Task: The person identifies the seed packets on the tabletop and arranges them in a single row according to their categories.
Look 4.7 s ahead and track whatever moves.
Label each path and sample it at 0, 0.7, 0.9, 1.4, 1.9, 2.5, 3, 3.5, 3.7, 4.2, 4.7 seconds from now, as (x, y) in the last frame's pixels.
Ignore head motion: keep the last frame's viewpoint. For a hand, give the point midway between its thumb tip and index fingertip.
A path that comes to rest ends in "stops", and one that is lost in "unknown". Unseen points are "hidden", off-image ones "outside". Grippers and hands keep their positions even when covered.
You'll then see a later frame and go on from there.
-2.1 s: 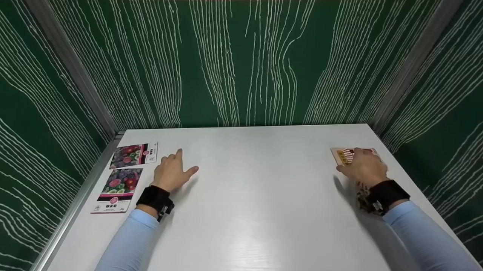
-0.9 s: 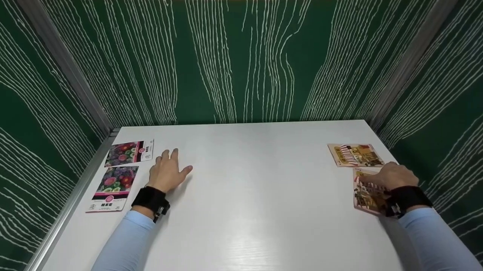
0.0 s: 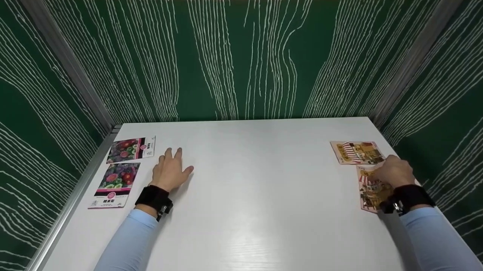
orange seed packet with striped awning picture: (374, 189) (377, 183) (374, 180) (357, 173) (343, 171) (322, 166) (303, 164) (283, 162) (276, 161) (256, 162) (242, 163)
left hand: (195, 156) (198, 158) (198, 158) (201, 158) (205, 158) (212, 156) (218, 154) (226, 152) (230, 152) (241, 155) (243, 155)
right hand: (388, 174) (391, 165) (386, 161) (367, 152) (351, 151) (331, 149) (312, 146) (292, 143) (285, 142) (267, 143) (254, 144)

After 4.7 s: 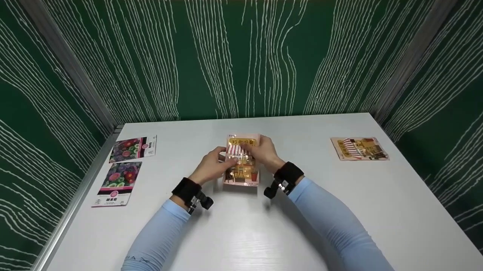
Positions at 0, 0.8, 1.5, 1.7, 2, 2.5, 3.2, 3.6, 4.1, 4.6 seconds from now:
orange seed packet with striped awning picture: (242, 160) (224, 164) (213, 171) (209, 172) (205, 176) (203, 181) stops
left hand: (243, 153) (228, 160) (213, 172) (210, 174) (205, 178) (203, 182) (203, 183) (201, 183) (197, 178) (195, 168)
right hand: (254, 141) (242, 146) (237, 153) (234, 154) (230, 156) (228, 159) (227, 160) (227, 159) (228, 157) (236, 152)

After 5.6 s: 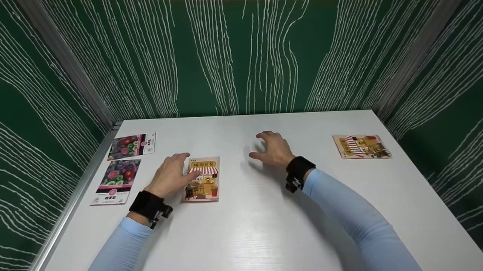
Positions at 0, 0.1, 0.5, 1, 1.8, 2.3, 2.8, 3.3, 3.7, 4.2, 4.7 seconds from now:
left hand: (203, 161) (203, 161) (204, 163) (204, 165) (206, 167) (204, 167) (205, 166) stops
right hand: (263, 144) (265, 143) (274, 140) (292, 134) (318, 130) (340, 128) (365, 131) (379, 139) (381, 144) (383, 148) (382, 142)

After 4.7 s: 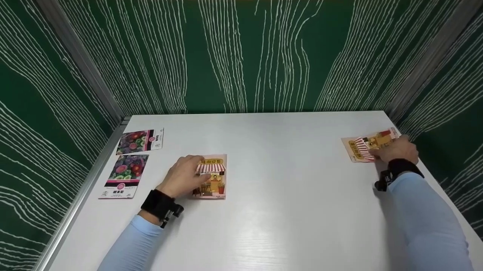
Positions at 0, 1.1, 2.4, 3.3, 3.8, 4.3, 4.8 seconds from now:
orange seed packet with striped awning picture: (371, 145) (367, 147) (349, 137) (323, 137) (308, 136) (293, 137) (280, 141)
left hand: (216, 166) (220, 166) (221, 163) (225, 162) (228, 162) (235, 162) (248, 160)
right hand: (394, 145) (401, 145) (379, 133) (349, 131) (335, 130) (319, 130) (307, 134)

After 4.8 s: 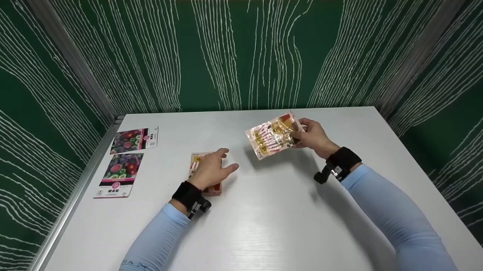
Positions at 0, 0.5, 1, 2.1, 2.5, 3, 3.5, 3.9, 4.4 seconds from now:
orange seed packet with striped awning picture: (274, 136) (263, 139) (256, 140) (259, 156) (258, 159) (253, 157) (249, 151) (245, 159) (242, 167)
left hand: (243, 156) (255, 150) (256, 148) (253, 153) (252, 153) (242, 144) (245, 150) (241, 152) (239, 160)
right hand: (300, 129) (290, 132) (281, 135) (278, 134) (272, 143) (270, 144) (270, 141) (270, 156) (268, 166)

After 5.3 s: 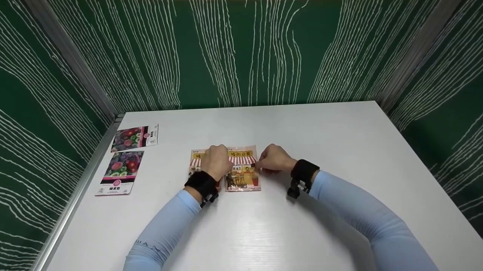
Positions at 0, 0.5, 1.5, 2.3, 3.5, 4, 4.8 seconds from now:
left hand: (237, 161) (236, 161) (233, 157) (207, 150) (155, 152) (140, 157) (135, 162)
right hand: (267, 167) (268, 167) (276, 155) (283, 147) (288, 148) stops

